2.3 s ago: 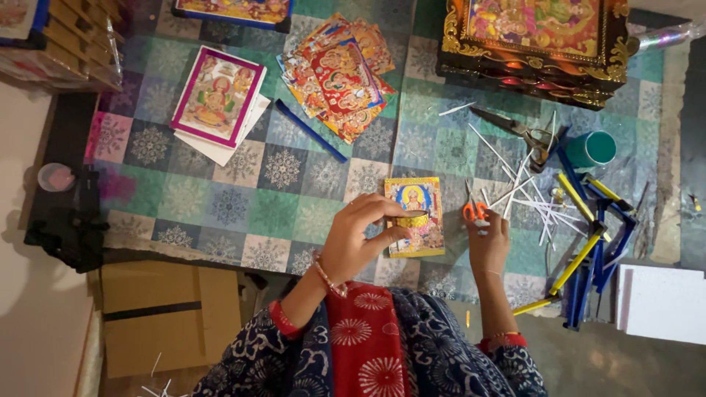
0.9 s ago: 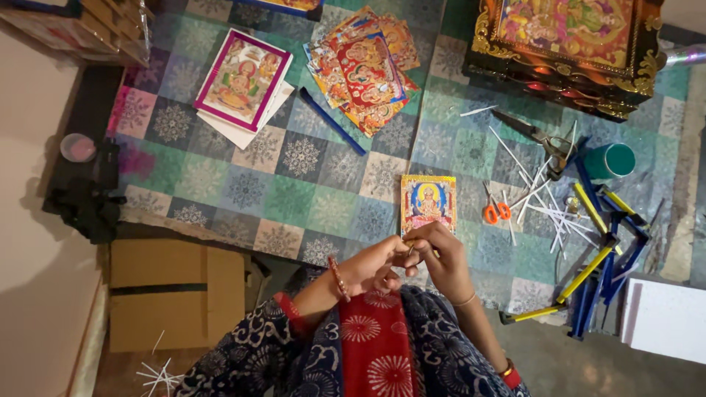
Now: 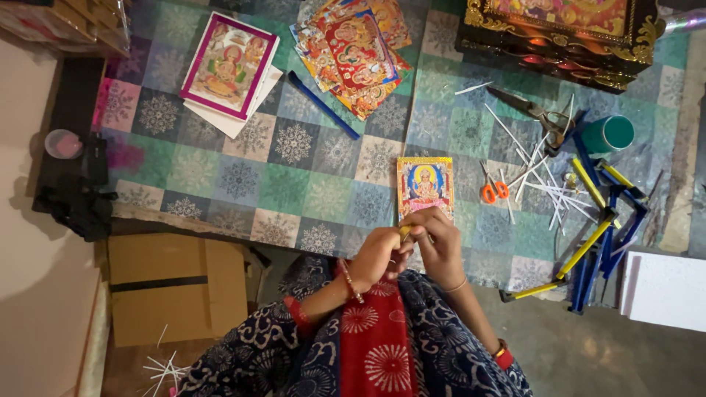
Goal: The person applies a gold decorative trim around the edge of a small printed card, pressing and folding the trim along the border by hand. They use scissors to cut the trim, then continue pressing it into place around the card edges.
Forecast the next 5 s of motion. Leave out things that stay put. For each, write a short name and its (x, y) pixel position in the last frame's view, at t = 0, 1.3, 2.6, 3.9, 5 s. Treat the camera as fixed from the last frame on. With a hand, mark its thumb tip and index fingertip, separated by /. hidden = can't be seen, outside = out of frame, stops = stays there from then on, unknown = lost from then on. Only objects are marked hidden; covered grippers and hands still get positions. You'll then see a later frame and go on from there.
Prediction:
small deity card with gold border: (425, 193) (425, 193) (425, 193) (426, 189) (375, 109)
roll of gold trim tape: (405, 234) (407, 228) (409, 229) (340, 214) (295, 161)
left hand: (402, 233)/(398, 252) (402, 223)/(400, 245) (405, 223)/(404, 249) (342, 218)/(349, 228) (309, 167)/(302, 158)
right hand: (411, 224)/(407, 221) (413, 221)/(410, 217) (416, 222)/(412, 216) (390, 219)/(450, 180) (348, 135)/(401, 94)

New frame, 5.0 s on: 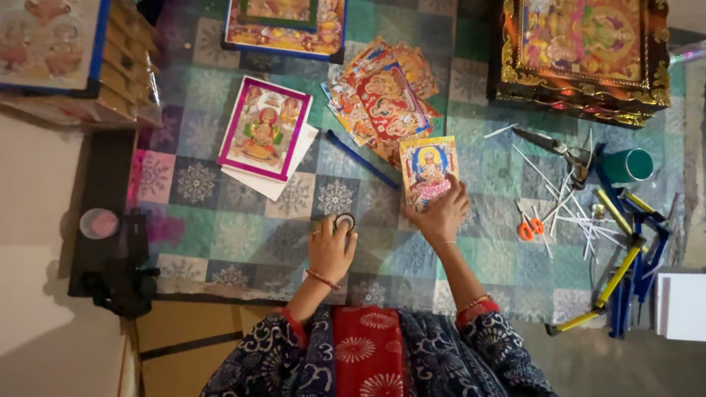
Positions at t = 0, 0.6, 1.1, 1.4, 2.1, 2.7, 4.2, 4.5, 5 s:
small deity card with gold border: (430, 173) (449, 184) (464, 185) stops
roll of gold trim tape: (344, 223) (400, 227) (442, 225) (463, 222) (486, 232) (490, 227) (496, 217) (486, 206) (473, 204)
left hand: (359, 228)/(350, 219) (413, 233)/(404, 215) (448, 239)/(442, 223) (465, 239)/(460, 223) (492, 258)/(483, 234) (496, 242)/(494, 232) (500, 232)/(495, 218) (485, 211)/(479, 201) (466, 204)/(463, 197)
right hand: (398, 195)/(453, 156) (409, 203)/(454, 156) (455, 230)/(454, 203) (463, 241)/(470, 210) (498, 233)/(481, 215) (492, 229)/(483, 217) (500, 219)/(488, 209) (493, 210)/(481, 198) (497, 204)/(483, 191)

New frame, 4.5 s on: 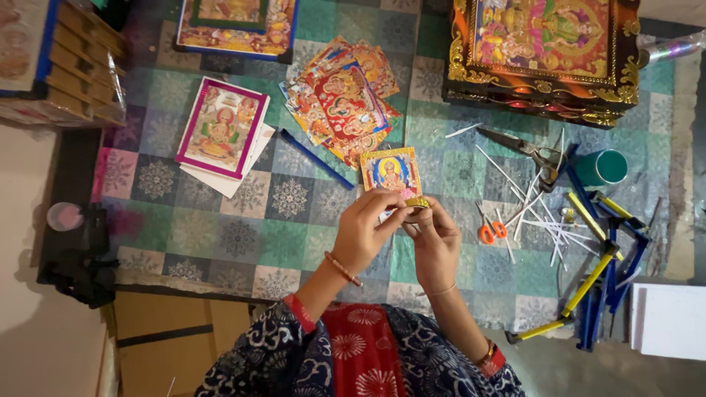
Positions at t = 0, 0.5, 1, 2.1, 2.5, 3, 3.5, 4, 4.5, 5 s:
roll of gold trim tape: (416, 206) (413, 204) (396, 202) (390, 202) (384, 199) (384, 200) (385, 201) (395, 206) (403, 212) (409, 209)
small orange-handled scissors: (490, 227) (490, 227) (480, 229) (410, 248) (408, 236) (409, 239) (460, 252) (463, 254) (468, 255) (475, 258)
left hand: (407, 212)/(400, 201) (400, 204)/(402, 197) (382, 197)/(393, 191) (382, 176)/(375, 180) (375, 175)/(367, 173) (376, 174)/(368, 174) (371, 177)/(371, 179) (382, 181)/(382, 182) (394, 189)/(389, 188) (415, 202)/(410, 189)
right hand: (428, 211)/(420, 198) (439, 205)/(428, 191) (489, 233)/(492, 227) (409, 258)/(423, 257) (404, 254)/(426, 248) (407, 257)/(433, 258) (454, 255)/(474, 248) (412, 230)/(415, 209) (411, 221)/(412, 219) (415, 219)/(407, 209)

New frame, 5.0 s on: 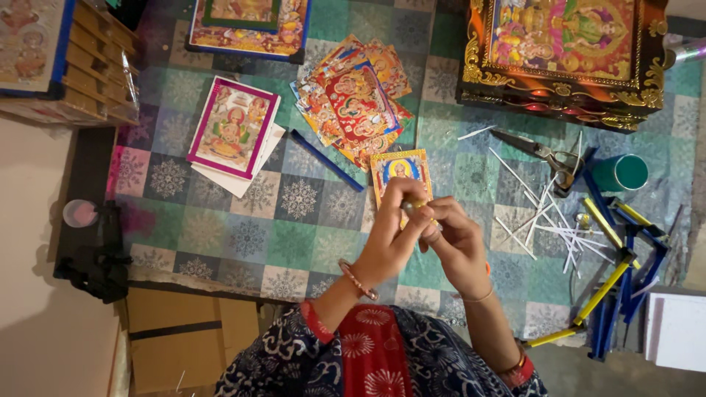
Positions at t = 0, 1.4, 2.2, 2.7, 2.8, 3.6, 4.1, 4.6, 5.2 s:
roll of gold trim tape: (420, 216) (419, 226) (420, 239) (422, 243) (422, 243) (421, 243) (422, 245) (426, 249) (428, 254)
left hand: (427, 210)/(422, 196) (413, 228)/(408, 230) (411, 247)/(416, 234) (417, 246)/(417, 241) (416, 246)/(416, 241) (417, 247)/(415, 238) (413, 248)/(417, 241) (419, 255)/(420, 246) (416, 256)/(418, 250)
right hand: (426, 226)/(418, 215) (427, 225)/(414, 229) (428, 240)/(418, 235) (438, 239)/(422, 234) (439, 241)/(421, 234) (438, 247)/(422, 236) (437, 246)/(425, 245) (436, 252)/(423, 247) (443, 257)/(431, 251)

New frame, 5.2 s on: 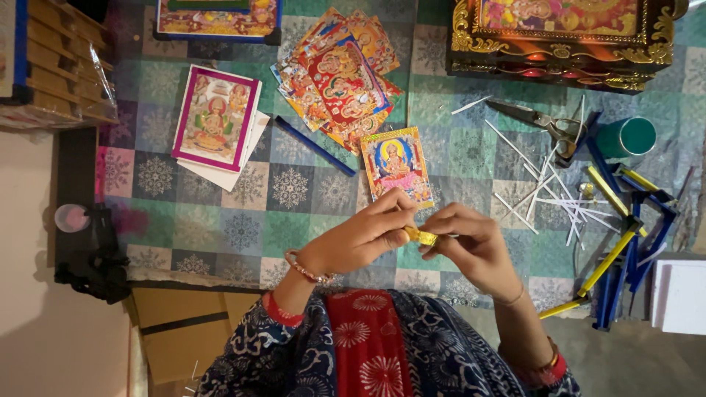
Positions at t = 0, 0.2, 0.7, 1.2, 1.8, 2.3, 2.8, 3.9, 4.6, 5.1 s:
roll of gold trim tape: (421, 237) (410, 228) (396, 218) (384, 202) (394, 191) (398, 205) (401, 211) (407, 225) (415, 235) (416, 233)
small orange-handled scissors: hidden (467, 244) (480, 235) (482, 239) (394, 243) (416, 274) (423, 265) (430, 287) (426, 292) (435, 303)
left hand: (408, 240)/(411, 234) (397, 232)/(406, 234) (384, 224)/(405, 210) (371, 210)/(391, 193) (391, 198)/(397, 178) (379, 189)/(404, 186) (388, 188)/(414, 182) (398, 204)/(426, 196) (407, 202)/(445, 206) (398, 205)/(437, 206)
right hand: (438, 238)/(425, 233) (466, 223)/(469, 213) (472, 242)/(487, 234) (480, 241)/(491, 243) (396, 256)/(392, 253) (431, 286)/(427, 302) (443, 271)/(433, 300) (443, 300)/(441, 323) (422, 308)/(430, 318) (455, 327)/(437, 333)

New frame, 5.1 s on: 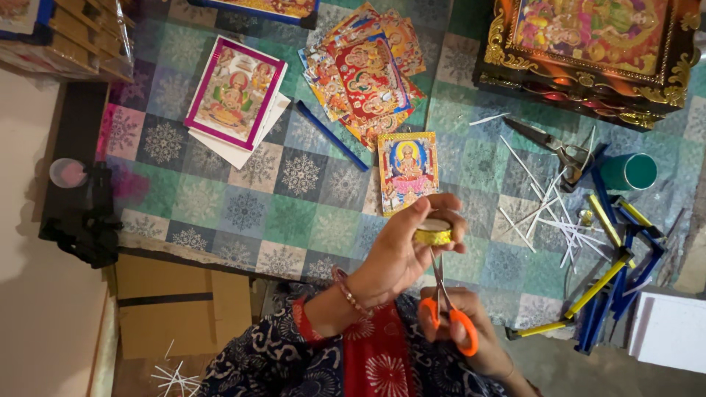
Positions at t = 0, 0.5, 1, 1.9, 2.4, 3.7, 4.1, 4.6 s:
roll of gold trim tape: (434, 233) (436, 238) (431, 239) (421, 224) (416, 198) (413, 197) (421, 197) (432, 203)
small orange-handled scissors: (443, 303) (458, 310) (452, 317) (449, 312) (485, 250) (505, 251) (505, 251) hidden
left hand: (420, 202)/(457, 209) (437, 219)/(462, 213) (435, 222)/(460, 213) (425, 217)/(447, 206) (398, 189)/(425, 174) (413, 193)/(419, 189) (410, 187)/(425, 186) (424, 210)/(430, 199)
right hand: (462, 329)/(436, 335) (476, 330)/(464, 349) (462, 338)/(467, 357) (446, 325)/(459, 347) (486, 245)/(493, 243) (430, 207)/(430, 196) (442, 211)/(440, 199) (455, 215)/(458, 208)

